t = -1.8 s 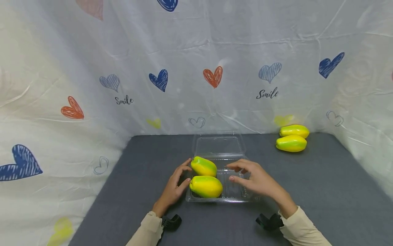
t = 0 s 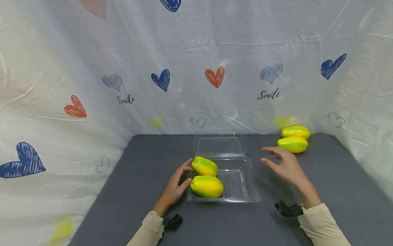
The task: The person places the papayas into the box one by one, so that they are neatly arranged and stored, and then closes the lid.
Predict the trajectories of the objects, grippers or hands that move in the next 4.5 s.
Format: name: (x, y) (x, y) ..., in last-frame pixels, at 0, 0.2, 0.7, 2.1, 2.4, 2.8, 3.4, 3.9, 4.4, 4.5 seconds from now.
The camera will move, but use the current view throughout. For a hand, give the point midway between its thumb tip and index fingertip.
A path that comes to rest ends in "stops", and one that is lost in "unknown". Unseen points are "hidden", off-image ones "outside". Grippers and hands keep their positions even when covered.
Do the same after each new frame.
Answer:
right hand: (261, 155) (263, 154) (273, 149) (289, 140) (289, 143) (289, 144) stops

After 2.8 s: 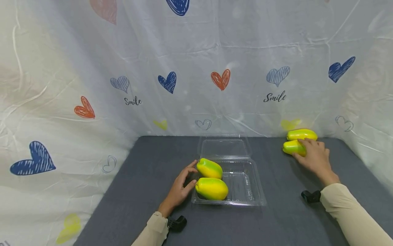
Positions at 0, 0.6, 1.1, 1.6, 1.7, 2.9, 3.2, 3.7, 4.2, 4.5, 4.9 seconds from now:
yellow-green papaya: (297, 148) (299, 151) (299, 152) (299, 152) (299, 152) (282, 153) (279, 154) (275, 154) (269, 153) (267, 153) (262, 154)
right hand: (296, 147) (299, 149) (297, 150) (297, 149) (297, 149) (282, 151) (280, 152) (274, 151) (268, 150) (266, 150) (261, 151)

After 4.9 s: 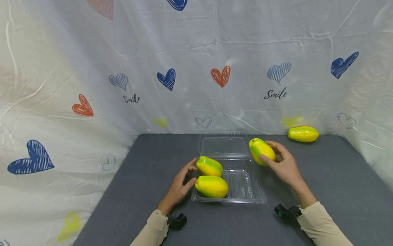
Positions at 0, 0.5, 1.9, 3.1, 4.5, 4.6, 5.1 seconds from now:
yellow-green papaya: (262, 152) (257, 153) (244, 159) (238, 168) stops
right hand: (262, 149) (258, 150) (243, 158) (234, 167) stops

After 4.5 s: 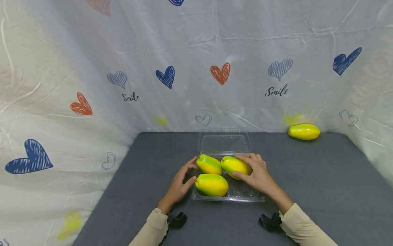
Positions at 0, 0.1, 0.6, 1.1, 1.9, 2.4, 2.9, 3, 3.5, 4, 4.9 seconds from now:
yellow-green papaya: (236, 167) (236, 167) (236, 167) (235, 168) (237, 178) stops
right hand: (232, 165) (233, 165) (234, 163) (237, 160) (242, 156) (241, 157) (238, 160) (240, 159) (249, 153) (257, 149) (270, 145)

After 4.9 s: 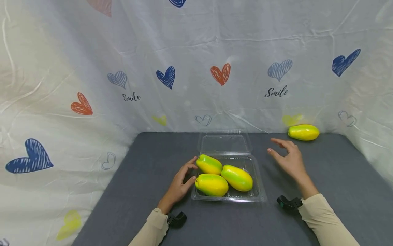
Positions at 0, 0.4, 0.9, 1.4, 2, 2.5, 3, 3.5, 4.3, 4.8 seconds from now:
right hand: (269, 145) (276, 142) (288, 138) (301, 133) (306, 128) (305, 128) (304, 127) (302, 131) (301, 131) (299, 134)

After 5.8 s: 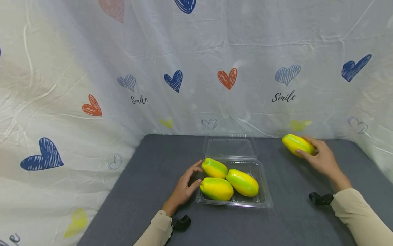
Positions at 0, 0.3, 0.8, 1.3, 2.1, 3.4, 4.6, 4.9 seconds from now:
yellow-green papaya: (298, 146) (297, 148) (293, 150) (290, 151) (286, 151) (251, 166) (244, 187) (244, 187)
right hand: (299, 143) (297, 146) (294, 148) (292, 149) (288, 148) (254, 164) (244, 185) (246, 187)

